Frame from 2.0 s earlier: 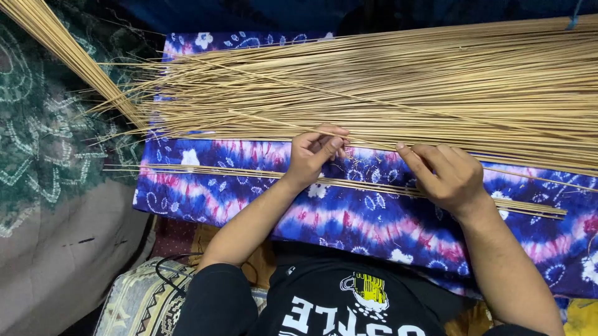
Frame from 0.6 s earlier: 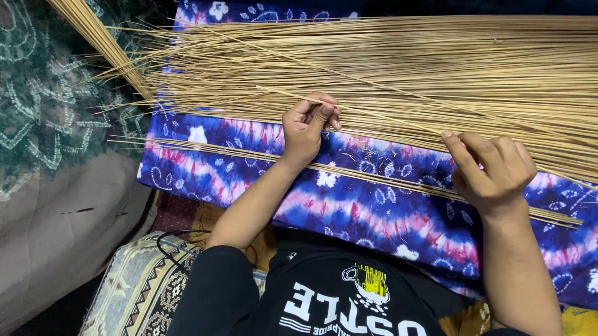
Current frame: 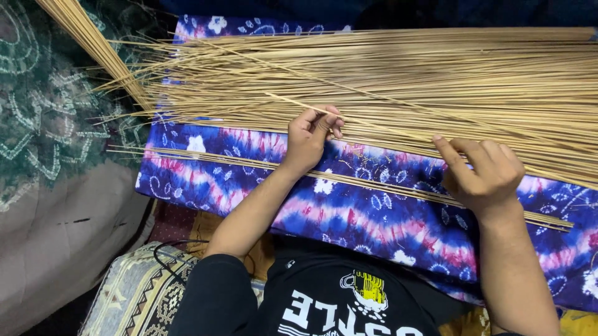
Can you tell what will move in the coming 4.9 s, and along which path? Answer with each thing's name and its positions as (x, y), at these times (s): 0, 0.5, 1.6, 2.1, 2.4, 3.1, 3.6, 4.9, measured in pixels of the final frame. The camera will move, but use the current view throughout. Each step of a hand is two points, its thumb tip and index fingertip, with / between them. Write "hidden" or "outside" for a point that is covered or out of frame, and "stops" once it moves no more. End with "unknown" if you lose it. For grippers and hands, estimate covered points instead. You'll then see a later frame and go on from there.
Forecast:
thin tan reed stick: (425, 136) (457, 174) (459, 179) (455, 177) (454, 173) (452, 174) (455, 173) (460, 177)
left hand: (332, 115)/(338, 113) (376, 151)/(381, 146) (374, 155)/(375, 150) stops
right hand: (465, 154)/(435, 137) (412, 164)/(397, 153) (405, 165)/(392, 154) (412, 168)/(395, 151) (417, 164)/(399, 151) (409, 164)/(396, 154) (412, 158)/(398, 153) (407, 163)/(396, 154)

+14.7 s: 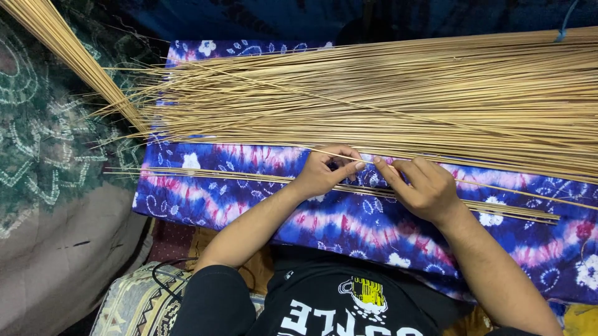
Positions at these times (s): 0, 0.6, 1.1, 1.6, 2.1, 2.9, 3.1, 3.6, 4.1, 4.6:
thin tan reed stick: (445, 178) (444, 177) (439, 172) (433, 173) (432, 176) (434, 176) (435, 176) (423, 164) (394, 150) (385, 161)
left hand: (363, 165)/(363, 161) (362, 165)/(360, 163) (355, 159)/(356, 154) (358, 161)/(360, 155) (365, 167)/(368, 162) (365, 168)/(368, 163) (368, 170)/(370, 165) (327, 135)/(338, 139) (280, 114)/(291, 119) (348, 150)/(347, 149)
right hand: (394, 172)/(380, 163) (392, 170)/(379, 162) (398, 168)/(384, 160) (397, 168)/(384, 161) (392, 170)/(379, 159) (389, 173)/(380, 163) (388, 176)/(377, 164) (408, 166)/(392, 153) (412, 147)/(403, 147) (404, 164)/(393, 157)

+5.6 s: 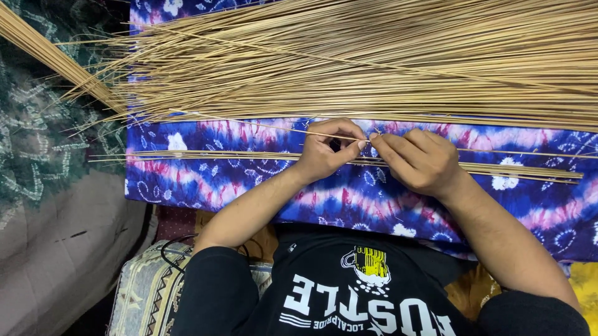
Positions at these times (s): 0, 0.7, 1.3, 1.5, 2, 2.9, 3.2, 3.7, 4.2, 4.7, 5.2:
left hand: (366, 142)/(365, 138) (368, 143)/(366, 138) (367, 144)/(365, 139) (368, 143)/(367, 139) (368, 143)/(366, 138) (366, 139)/(370, 138) (372, 144)/(375, 143) (373, 149)/(378, 148) (370, 149)/(373, 148) stops
right hand: (387, 151)/(375, 138) (391, 150)/(377, 137) (391, 148)/(376, 136) (391, 148)/(377, 135) (386, 150)/(377, 136) (382, 137)/(381, 135) (379, 152)/(384, 141) (384, 151)/(388, 151) (388, 138)/(386, 141) (380, 145)/(382, 143) (382, 146)/(380, 145)

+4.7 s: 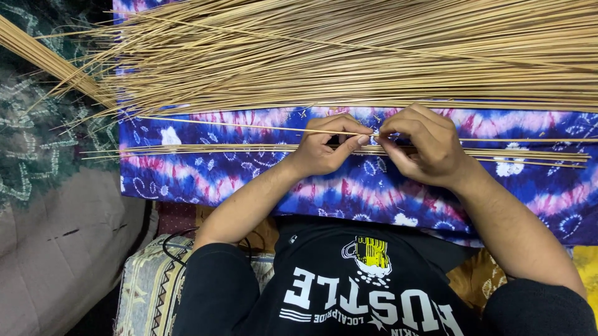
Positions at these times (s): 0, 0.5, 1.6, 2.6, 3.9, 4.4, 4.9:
thin tan reed stick: (375, 135) (373, 133) (375, 131) (374, 130) (376, 138) (379, 141) (450, 135)
right hand: (379, 134)/(381, 131) (381, 134)/(379, 134) (377, 149)/(366, 139) (380, 127)/(381, 126) (381, 142)/(385, 137) (383, 143)/(387, 143) (386, 130)/(383, 128)

